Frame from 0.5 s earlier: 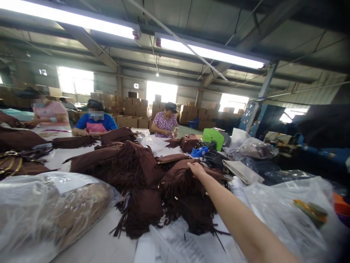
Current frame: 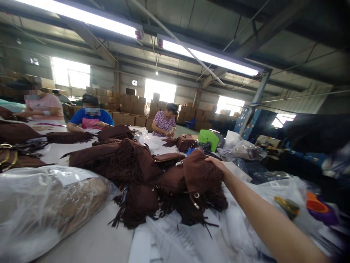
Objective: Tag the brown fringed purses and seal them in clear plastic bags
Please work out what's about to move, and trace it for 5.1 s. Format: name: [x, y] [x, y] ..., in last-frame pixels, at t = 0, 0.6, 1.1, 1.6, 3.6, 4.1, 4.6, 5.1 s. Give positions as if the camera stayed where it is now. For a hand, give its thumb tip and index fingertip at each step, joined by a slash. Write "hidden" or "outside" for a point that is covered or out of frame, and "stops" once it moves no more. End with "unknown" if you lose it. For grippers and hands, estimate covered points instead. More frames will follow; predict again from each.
brown fringed purse: [193, 210] hidden outside outside hidden outside outside outside

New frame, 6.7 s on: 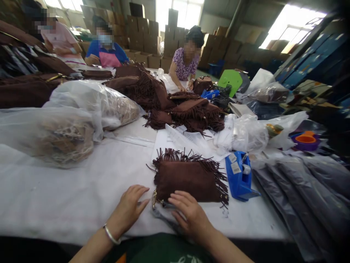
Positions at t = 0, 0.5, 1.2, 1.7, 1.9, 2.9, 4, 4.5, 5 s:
brown fringed purse: [189, 180] [188, 180] [191, 181] [185, 185] [184, 185] [168, 174] [188, 183] [184, 188] [180, 185]
brown paper tag: hidden [133, 210] [135, 219] [137, 227] [133, 218] hidden hidden hidden [157, 202]
left hand: [149, 198]/[150, 190] [157, 213]/[163, 205] [145, 207]/[145, 203] [140, 212]/[139, 209] [133, 205]/[135, 197] [136, 193]/[148, 197] [160, 182]/[161, 169] [185, 204]/[197, 191] [187, 200]/[202, 196]
right hand: [174, 214]/[168, 200] [177, 197]/[167, 186] [178, 196]/[168, 189] [174, 201]/[162, 192] [175, 202]/[163, 193] unknown

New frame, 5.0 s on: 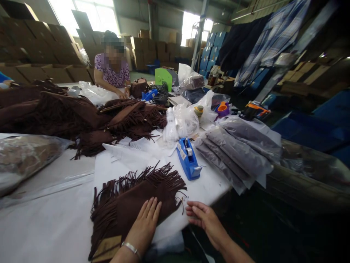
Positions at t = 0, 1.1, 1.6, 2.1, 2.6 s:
brown fringed purse: [136, 208] [136, 214] [134, 220] [131, 211] [123, 212]
left hand: [147, 219]/[161, 203] [143, 238]/[161, 211] [67, 227]/[78, 228] [97, 191]/[108, 198] [110, 202]/[122, 196]
right hand: [193, 208]/[186, 207] [174, 180]/[163, 177] [176, 172]/[170, 179] [143, 175]/[143, 182] [131, 190]/[123, 192]

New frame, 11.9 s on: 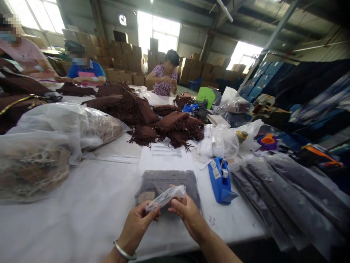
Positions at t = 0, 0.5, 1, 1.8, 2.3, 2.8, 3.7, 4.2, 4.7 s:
brown fringed purse: [168, 190] [168, 190] [168, 190] [168, 190] [168, 190] [164, 200] hidden hidden [167, 195]
clear plastic bag: [168, 201] [170, 207] [169, 207] [169, 205] [168, 198] [161, 207] hidden hidden [167, 198]
left hand: [161, 208]/[159, 214] [152, 228]/[158, 226] [149, 234]/[158, 231] outside/[146, 237] unknown

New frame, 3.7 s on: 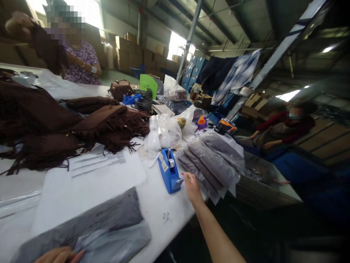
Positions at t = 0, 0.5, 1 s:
right hand: [186, 174]/[183, 174] [187, 176]/[183, 176] [188, 188]/[193, 177]

